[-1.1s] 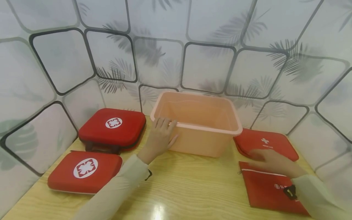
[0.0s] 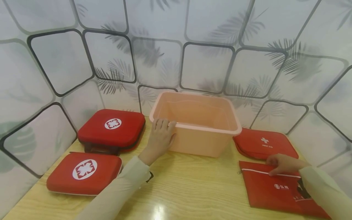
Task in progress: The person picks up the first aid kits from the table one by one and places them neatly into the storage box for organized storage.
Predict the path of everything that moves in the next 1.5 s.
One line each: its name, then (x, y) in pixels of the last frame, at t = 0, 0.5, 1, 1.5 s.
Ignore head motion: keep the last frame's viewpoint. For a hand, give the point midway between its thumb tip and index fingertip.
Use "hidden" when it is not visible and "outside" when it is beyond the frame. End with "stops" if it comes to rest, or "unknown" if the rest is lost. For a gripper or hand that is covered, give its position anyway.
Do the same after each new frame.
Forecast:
flat red zipper pouch with white stripe: (283, 189) (282, 189) (278, 188) (272, 186)

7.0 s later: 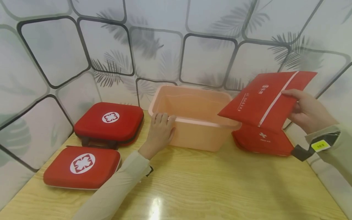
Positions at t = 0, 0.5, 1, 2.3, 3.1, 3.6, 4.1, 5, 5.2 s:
flat red zipper pouch with white stripe: hidden hidden (233, 81) (199, 99) hidden hidden (192, 120) stops

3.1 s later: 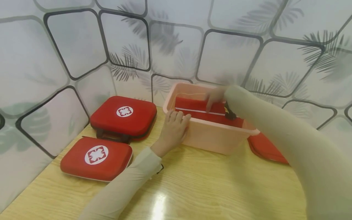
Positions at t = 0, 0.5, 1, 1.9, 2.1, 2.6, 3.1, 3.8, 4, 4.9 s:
red soft first aid bag with white cross: (269, 150) (269, 150) (269, 150) (269, 150) (269, 150) (269, 150) (283, 154) (279, 158) (280, 161) (282, 165)

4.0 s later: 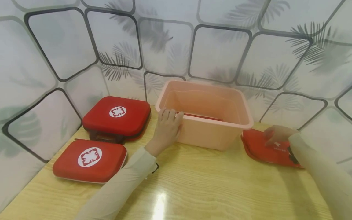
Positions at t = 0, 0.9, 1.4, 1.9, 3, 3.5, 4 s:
red soft first aid bag with white cross: (274, 147) (276, 151) (276, 154) (277, 155) (281, 156) (283, 155) (283, 159)
right hand: (263, 141) (259, 138) (260, 140) (261, 141) (271, 137) (278, 139) (280, 143)

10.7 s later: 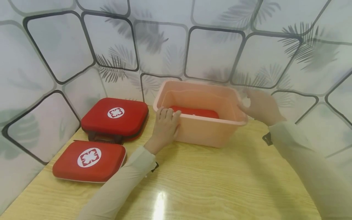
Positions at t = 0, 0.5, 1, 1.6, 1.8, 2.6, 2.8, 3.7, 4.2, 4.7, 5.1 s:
left hand: (178, 118) (179, 119) (179, 119) (178, 119) (178, 119) (177, 122) (176, 122) (155, 111) (136, 115) (120, 130) (115, 143)
right hand: (239, 99) (241, 105) (232, 116) (221, 125) (221, 125) (217, 123) (217, 123) (218, 123) stops

